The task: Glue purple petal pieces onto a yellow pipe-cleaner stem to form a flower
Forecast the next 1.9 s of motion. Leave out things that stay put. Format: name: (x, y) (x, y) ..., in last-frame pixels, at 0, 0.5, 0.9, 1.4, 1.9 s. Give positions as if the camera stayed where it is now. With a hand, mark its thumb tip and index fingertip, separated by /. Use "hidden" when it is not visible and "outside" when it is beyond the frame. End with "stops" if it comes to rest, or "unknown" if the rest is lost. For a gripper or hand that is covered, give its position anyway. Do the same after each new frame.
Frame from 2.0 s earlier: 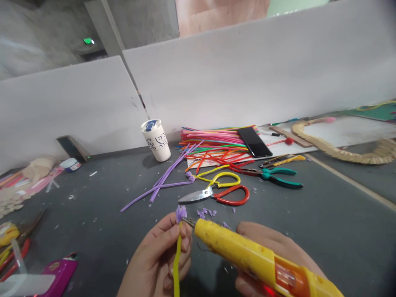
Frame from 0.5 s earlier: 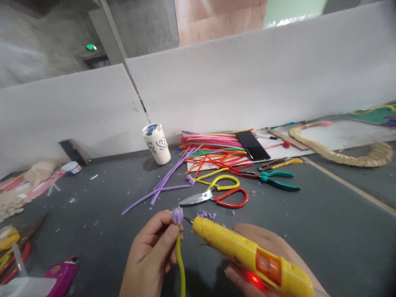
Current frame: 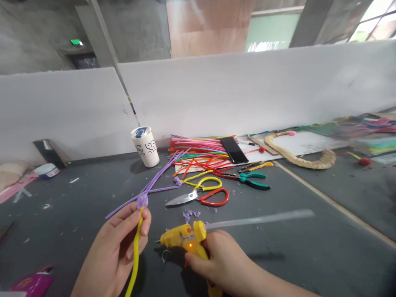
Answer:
yellow hot glue gun: (189, 239) (188, 250) stops
purple flower on yellow pipe-cleaner stem: (139, 224) (154, 230) (163, 236) (170, 238) (178, 238)
small purple petal piece: hidden hidden hidden (184, 208) (185, 224)
left hand: (150, 209)/(147, 220) (163, 217)/(161, 221) (171, 218)/(169, 231) (177, 224)/(177, 225) (186, 225)/(187, 235)
right hand: (190, 253)/(198, 268) (211, 213)/(210, 217) (209, 218)/(208, 212) (187, 211)/(184, 209) (185, 222)/(186, 226)

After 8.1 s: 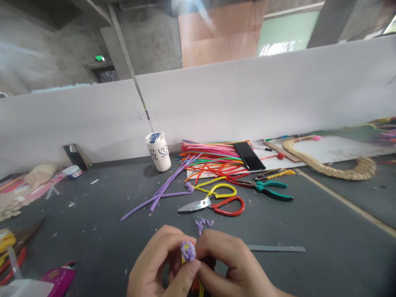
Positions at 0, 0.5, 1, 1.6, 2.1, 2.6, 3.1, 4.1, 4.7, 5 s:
yellow hot glue gun: (198, 286) (198, 286) (198, 286) (201, 256) (209, 269) (209, 249) (243, 225) (256, 266) stops
purple flower on yellow pipe-cleaner stem: (190, 260) (189, 262) (191, 252) (162, 243) (133, 270) (151, 276) (185, 289) (195, 257) stops
right hand: (191, 262)/(188, 275) (190, 264)/(191, 279) (194, 271)/(206, 282) (199, 282)/(218, 284) (228, 248)/(228, 256) (220, 277)/(224, 270) (240, 250)/(230, 236) (238, 275)/(247, 295) (235, 277)/(241, 294) (238, 279)/outside

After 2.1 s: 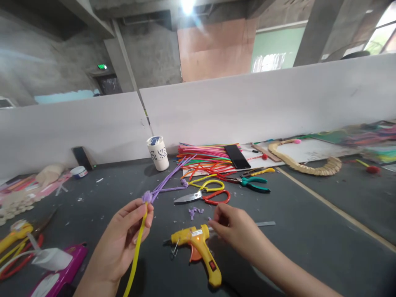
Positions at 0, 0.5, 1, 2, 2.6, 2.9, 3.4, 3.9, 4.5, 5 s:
yellow hot glue gun: (197, 240) (197, 225) (216, 197) (224, 222) (223, 222) (220, 219) (221, 221) (220, 221) (214, 211) (198, 233)
purple flower on yellow pipe-cleaner stem: (143, 222) (153, 232) (177, 244) (185, 227) (186, 228) (187, 228) (186, 227) (186, 226) (171, 222) (171, 227)
left hand: (154, 208)/(151, 209) (161, 218)/(159, 220) (183, 226)/(183, 230) (188, 216)/(185, 222) (188, 217)/(187, 223) (188, 218)/(188, 222) (188, 217)/(187, 222) (188, 217)/(188, 222) (177, 211)/(175, 217) (176, 217)/(175, 223)
right hand: (212, 224)/(212, 231) (205, 245)/(209, 241) (214, 214)/(211, 209) (215, 235)/(221, 249) (213, 237)/(217, 248) (214, 237)/(218, 250) (216, 242)/(217, 247) (217, 240)/(219, 249) (213, 238)/(209, 233) (195, 249)/(212, 262)

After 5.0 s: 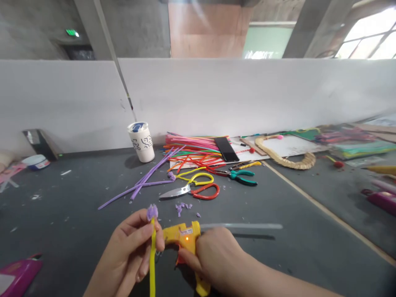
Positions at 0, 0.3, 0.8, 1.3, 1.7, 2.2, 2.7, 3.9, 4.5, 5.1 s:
purple flower on yellow pipe-cleaner stem: (153, 234) (154, 232) (155, 228) (162, 230) (169, 234) (167, 235) (168, 235) (169, 237) (172, 245) (171, 242)
left hand: (161, 222)/(159, 228) (161, 218)/(160, 225) (161, 214)/(160, 222) (169, 217)/(167, 216) (175, 224)/(173, 222) (172, 224)/(170, 222) (173, 225)/(170, 224) (173, 227)/(170, 228) (172, 238)/(173, 240) (173, 234)/(172, 235)
right hand: (181, 250)/(200, 262) (191, 212)/(189, 214) (179, 211)/(177, 214) (171, 219)/(177, 220) (171, 221)/(176, 224) (173, 220)/(178, 224) (176, 219)/(179, 224) (179, 211)/(177, 213) (163, 251)/(168, 225) (166, 249)/(166, 220)

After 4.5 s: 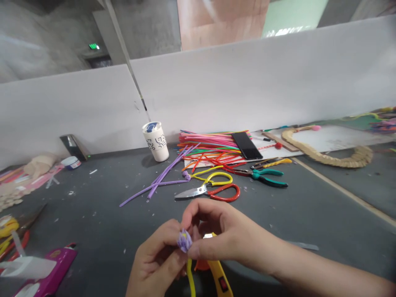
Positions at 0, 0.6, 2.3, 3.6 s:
purple flower on yellow pipe-cleaner stem: (188, 257) (187, 253) (189, 257) (194, 230)
left hand: (188, 248)/(190, 249) (190, 244)/(188, 243) (189, 251)/(190, 255) (195, 213)/(194, 212)
right hand: (178, 267)/(184, 232) (181, 264)/(182, 227) (189, 271)/(179, 222) (201, 229)/(193, 228)

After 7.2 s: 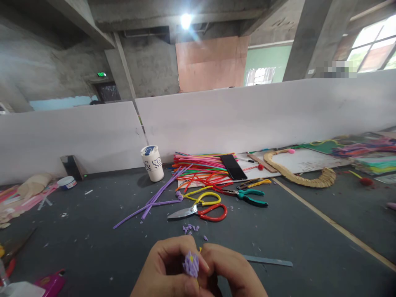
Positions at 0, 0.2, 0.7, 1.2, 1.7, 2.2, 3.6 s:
yellow hot glue gun: (198, 285) (198, 285) (197, 267) (195, 251) (221, 217) (213, 262) hidden
purple flower on yellow pipe-cleaner stem: (194, 275) (196, 262) (183, 278) outside (160, 264) (169, 253) (170, 255)
left hand: (201, 289)/(203, 272) (202, 261)/(199, 256) (189, 261)/(189, 267) outside (168, 249)/(161, 246) (173, 243)/(171, 241) (174, 245)/(174, 247)
right hand: (188, 289)/(207, 294) (196, 268)/(205, 277) (197, 281)/(212, 295) (198, 263)/(208, 266) (208, 229)/(202, 226) (203, 274)/(210, 281) unknown

